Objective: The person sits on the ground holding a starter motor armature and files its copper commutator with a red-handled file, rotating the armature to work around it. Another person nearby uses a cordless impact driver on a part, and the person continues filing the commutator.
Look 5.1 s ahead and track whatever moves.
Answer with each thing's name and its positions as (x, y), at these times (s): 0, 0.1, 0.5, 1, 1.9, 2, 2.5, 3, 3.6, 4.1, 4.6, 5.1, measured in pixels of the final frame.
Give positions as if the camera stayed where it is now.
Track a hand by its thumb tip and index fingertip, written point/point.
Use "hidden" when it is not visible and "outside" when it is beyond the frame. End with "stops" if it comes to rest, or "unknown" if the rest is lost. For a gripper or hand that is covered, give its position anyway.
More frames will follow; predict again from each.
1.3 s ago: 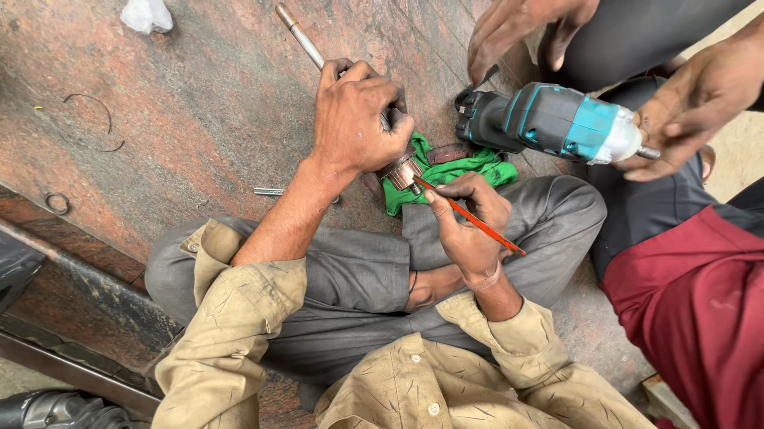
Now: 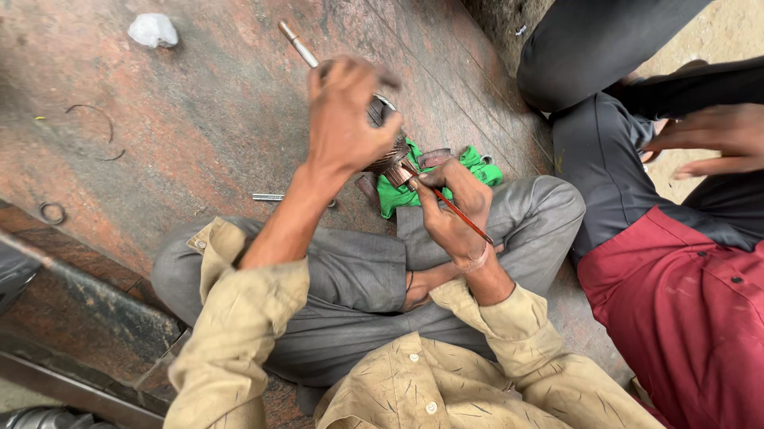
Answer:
thin red file blade: (451, 206) (453, 208) (452, 200) (448, 202) (445, 195) (445, 195) (442, 204) (440, 196) (441, 198) (445, 204) (439, 194) (445, 204)
left hand: (390, 115)/(386, 93) (339, 138)/(332, 101) (189, 327)/(216, 309) (153, 355)/(193, 351) (122, 352)/(160, 347) (98, 342)/(143, 334) (120, 366)/(163, 360) (94, 351)/(141, 340) (93, 311)/(130, 312) (78, 298)/(131, 293) (92, 253)/(134, 248) (114, 228)/(139, 228)
right hand: (418, 183)/(431, 184) (418, 180)/(430, 183) (418, 175)/(431, 175) (416, 177)/(428, 177) (417, 170)/(425, 170) stops

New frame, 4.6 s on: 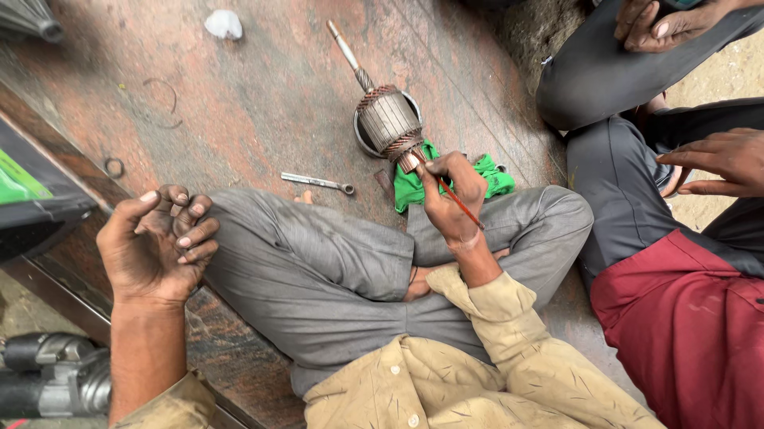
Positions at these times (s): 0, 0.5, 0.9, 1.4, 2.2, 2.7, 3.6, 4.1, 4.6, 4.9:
thin red file blade: (450, 193) (455, 203) (454, 191) (453, 203) (441, 206) (470, 201) (452, 214) stops
left hand: (144, 196)/(177, 200) (164, 182)/(183, 187) (178, 177)/(195, 179) (186, 173)/(203, 174) (182, 176)/(202, 186) (186, 181)/(200, 194) (185, 183)/(203, 194) (182, 186)/(195, 198) (332, 164)/(317, 148) (413, 130)/(410, 118)
right hand: (424, 172)/(437, 174) (425, 170)/(437, 172) (429, 169)/(441, 169) (425, 171)/(436, 173) (422, 181)/(429, 182) (439, 182)/(451, 184) (427, 183)/(436, 183) stops

